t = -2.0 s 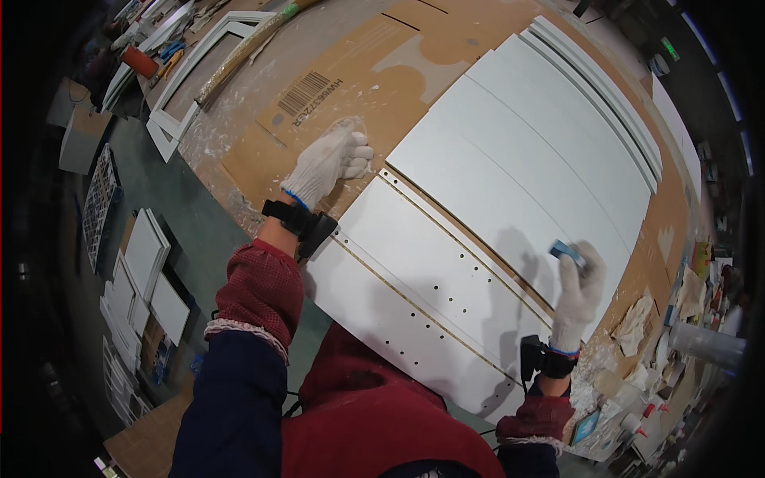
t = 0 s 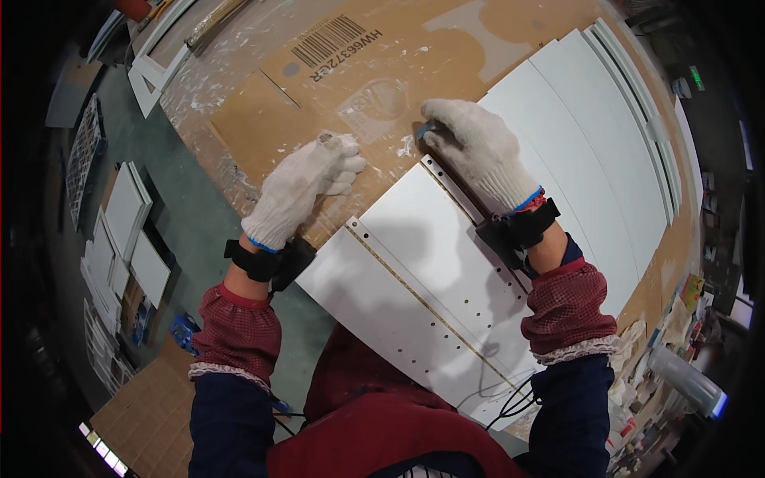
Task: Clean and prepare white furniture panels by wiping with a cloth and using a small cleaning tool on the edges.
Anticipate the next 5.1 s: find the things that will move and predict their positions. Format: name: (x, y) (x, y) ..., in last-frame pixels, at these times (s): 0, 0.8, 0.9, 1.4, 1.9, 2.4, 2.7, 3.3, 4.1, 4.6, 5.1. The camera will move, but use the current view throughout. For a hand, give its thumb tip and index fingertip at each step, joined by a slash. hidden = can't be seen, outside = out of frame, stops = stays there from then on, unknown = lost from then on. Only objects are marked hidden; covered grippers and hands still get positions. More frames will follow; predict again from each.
small blue cleaning tool: (424, 131) (588, 379) (587, 372) (586, 351) (631, 354) (614, 323) (625, 327) (632, 313) (640, 290) (645, 274) (677, 276)
white furniture panel: (547, 182) (547, 182) (547, 182) (547, 182) (570, 269) (550, 257) (542, 256) stops
white furniture panel: (581, 153) (581, 153) (581, 153) (581, 153) (581, 153) (581, 153) (581, 153) (571, 188) (566, 196) (560, 203) (560, 203)
white furniture panel: (611, 131) (611, 131) (611, 131) (611, 131) (611, 131) (611, 131) (611, 131) (611, 131) (611, 131) (602, 160) (616, 158)
left hand: (339, 138)/(361, 148) (429, 87)/(412, 110) (422, 80)/(408, 104) (430, 87)/(408, 108) (430, 20)/(418, 55) (479, 80)/(452, 90) (509, 70)/(480, 62) (513, 58)/(475, 73) (536, 69)/(494, 54) (562, 51)/(519, 51) (597, 14)/(565, 22)
right hand: (442, 130)/(439, 113) (590, 388)/(585, 380) (590, 382)/(583, 374) (590, 361)/(586, 357) (635, 367)/(629, 359) (620, 332)/(615, 328) (627, 333)/(620, 332) (637, 317)/(629, 314) (646, 296)/(635, 301) (651, 279)/(641, 279) (682, 279)/(671, 279)

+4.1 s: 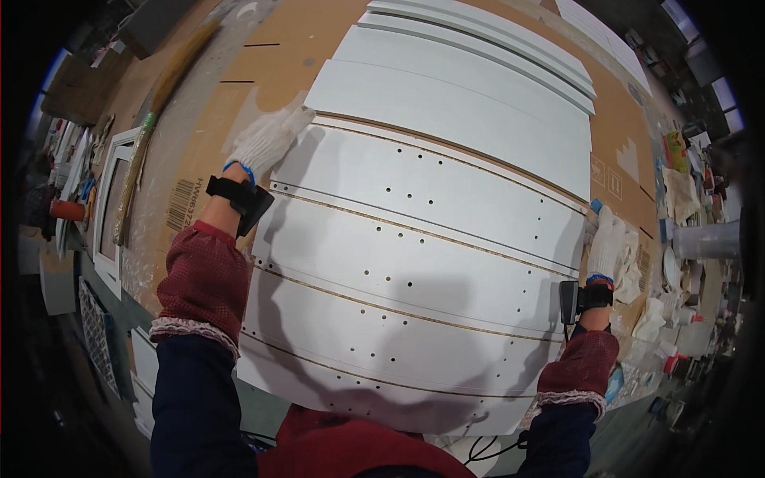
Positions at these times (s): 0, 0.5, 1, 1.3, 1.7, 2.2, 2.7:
small blue cleaning tool: (596, 206) (596, 183) (631, 156) (613, 144) (626, 157) (631, 174) (382, 65)
white furniture panel: (460, 111) (462, 117) (463, 107) (464, 108) (449, 128) stops
left hand: (308, 113)/(286, 123) (322, 73)/(306, 100) (320, 11)/(317, 40) (335, 22)/(326, 34) (272, 39)/(280, 56) (241, 67)/(258, 78) (316, 139)/(305, 127)
right hand: (607, 205)/(599, 220) (604, 183)/(596, 190) (637, 155)/(626, 165) (624, 144)/(613, 149) (634, 159)/(624, 158) (639, 178)/(631, 176) (383, 68)/(386, 54)

